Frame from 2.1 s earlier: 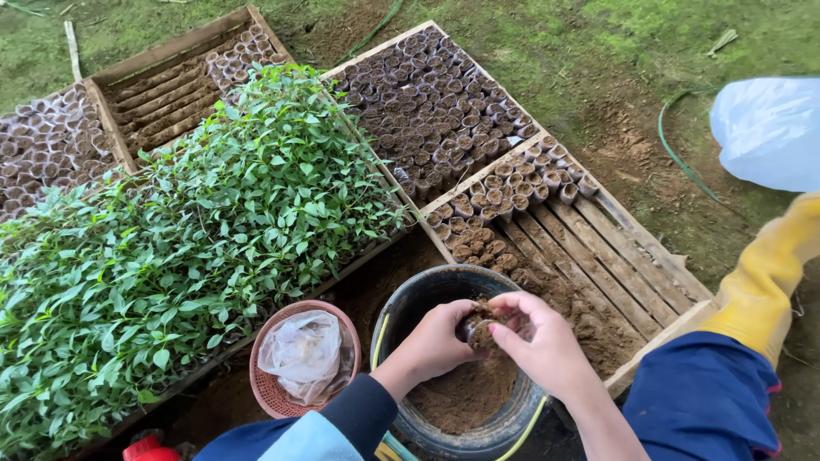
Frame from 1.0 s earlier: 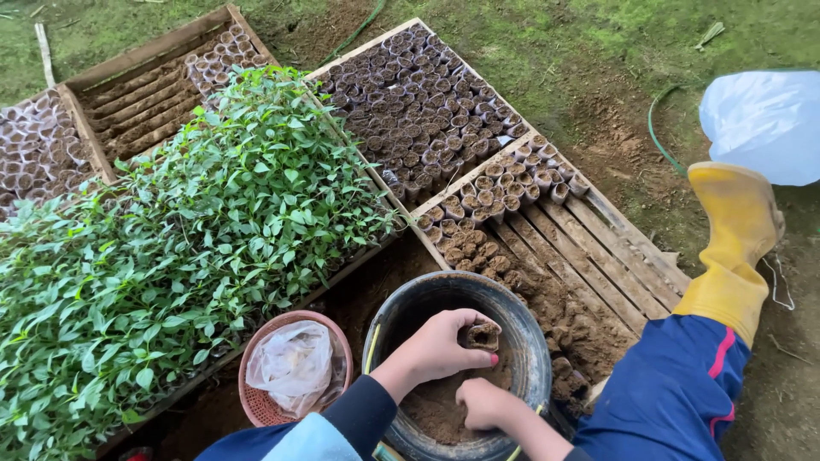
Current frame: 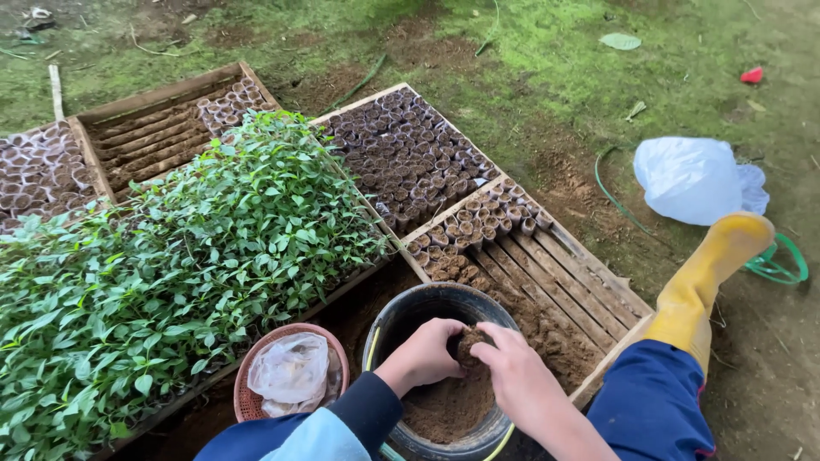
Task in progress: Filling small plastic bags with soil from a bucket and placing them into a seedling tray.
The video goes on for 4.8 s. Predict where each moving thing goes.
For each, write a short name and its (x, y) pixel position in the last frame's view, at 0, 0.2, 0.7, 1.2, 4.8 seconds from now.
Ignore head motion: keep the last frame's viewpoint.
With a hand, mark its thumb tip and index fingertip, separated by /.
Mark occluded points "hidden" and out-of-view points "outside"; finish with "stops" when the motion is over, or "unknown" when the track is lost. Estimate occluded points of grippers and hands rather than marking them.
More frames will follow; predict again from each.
left hand: (464, 373)/(470, 348) (460, 375)/(470, 341) (463, 377)/(474, 340) (457, 391)/(465, 354) unknown
right hand: (496, 369)/(475, 355) (502, 370)/(478, 355) (463, 420)/(463, 405) (495, 357)/(483, 346) unknown

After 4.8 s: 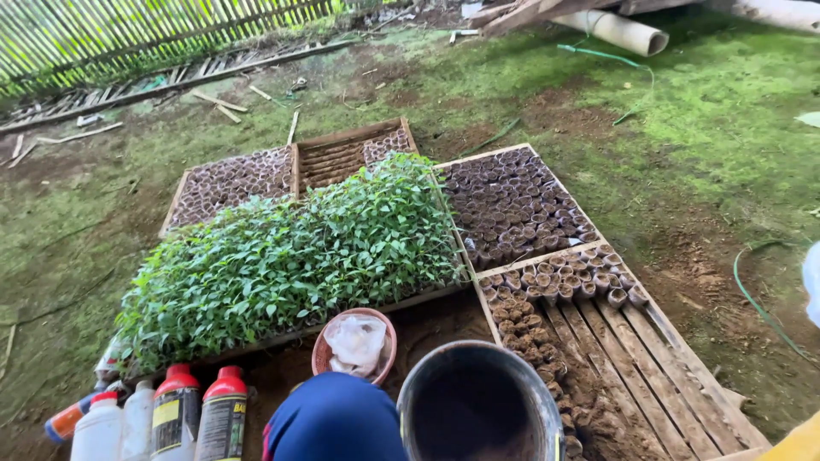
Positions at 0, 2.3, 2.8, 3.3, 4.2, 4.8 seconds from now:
small clear plastic seedling bag: hidden hidden (402, 346) (491, 426) (497, 431) (504, 431)

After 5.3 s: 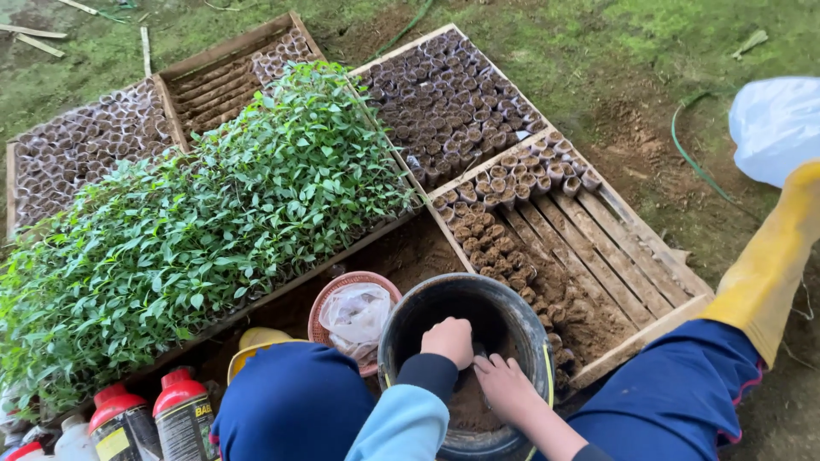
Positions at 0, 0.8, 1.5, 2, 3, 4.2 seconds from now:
left hand: (464, 350)/(463, 340) (469, 352)/(469, 344) (465, 356)/(478, 351) (463, 347)/(471, 334) (468, 350)/(474, 334) (465, 367)/(470, 309)
right hand: (493, 387)/(480, 365) (487, 360)/(485, 347) (492, 350)/(489, 338) (499, 367)/(493, 350) (491, 347)/(486, 331) (496, 347)/(483, 332)

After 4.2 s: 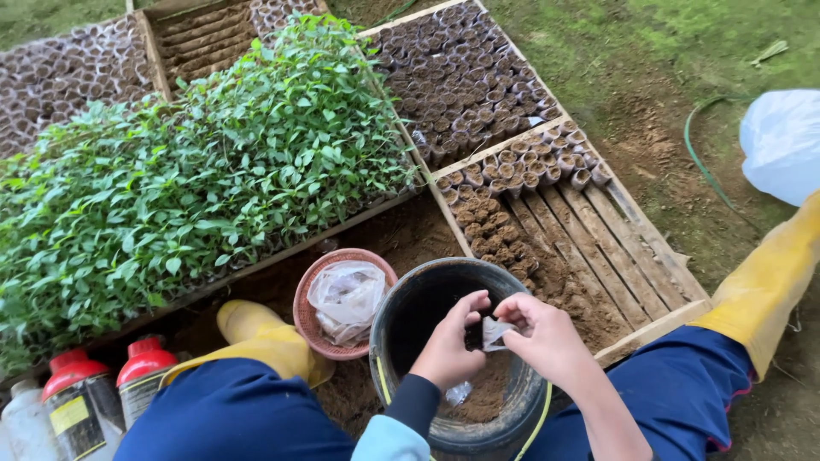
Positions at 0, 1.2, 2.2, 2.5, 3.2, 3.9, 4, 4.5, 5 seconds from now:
small clear plastic seedling bag: (496, 333) (477, 308) (485, 322) (484, 323) (485, 332) stops
left hand: (475, 355)/(487, 296) (476, 322)/(483, 293) (483, 338)/(487, 315) (485, 337)/(488, 315) (485, 345)/(489, 324) stops
right hand: (510, 338)/(497, 322) (484, 348)/(478, 341) (500, 303)/(513, 297) (497, 325)/(500, 310) (519, 274)/(521, 299) (497, 334)/(503, 316) (499, 327)/(504, 311) (500, 317)/(511, 304) (522, 284)/(520, 324)

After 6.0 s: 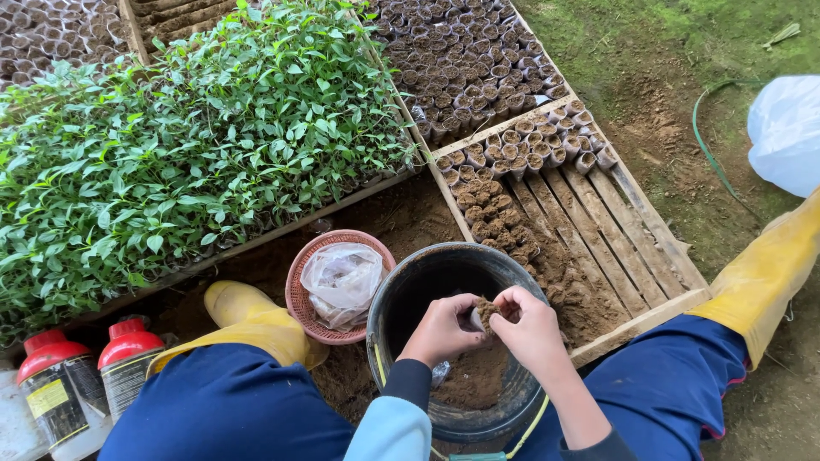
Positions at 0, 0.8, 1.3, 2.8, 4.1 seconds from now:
left hand: (485, 340)/(486, 314) (470, 329)/(477, 304) (476, 330)/(477, 307) (476, 333)/(481, 299) (483, 334)/(481, 302)
right hand: (492, 321)/(493, 310) (469, 368)/(462, 353) (497, 337)/(486, 325) (486, 312)/(488, 290) (497, 324)/(486, 306)

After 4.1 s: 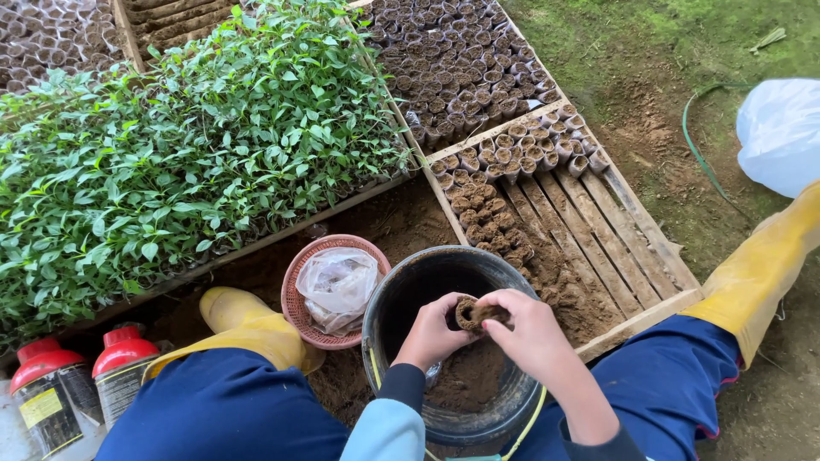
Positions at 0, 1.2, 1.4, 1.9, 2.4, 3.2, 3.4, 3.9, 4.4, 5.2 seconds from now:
small clear plastic seedling bag: (468, 315) (588, 322) (570, 323) (563, 314) stops
small clear plastic seedling bag: (432, 374) (432, 374) (432, 374) (432, 374) (432, 374) (432, 374) (432, 374) (460, 325) (466, 315) (466, 312)
left hand: (477, 337)/(475, 306) (493, 345)/(500, 308) (493, 341)/(500, 309) (485, 339)/(494, 314) (468, 327)/(476, 307) (424, 327)/(431, 315) (421, 343)/(433, 336) (436, 339)/(450, 336) (438, 332)/(456, 326) (454, 318)/(455, 306)
right hand: (490, 327)/(479, 309) (594, 335)/(582, 314) (576, 334)/(563, 320) (578, 333)/(567, 298) (579, 322)/(580, 299) (480, 357)/(461, 347) (465, 366)/(452, 355) (481, 321)/(475, 308) (475, 326)/(473, 309) (480, 326)/(477, 300)

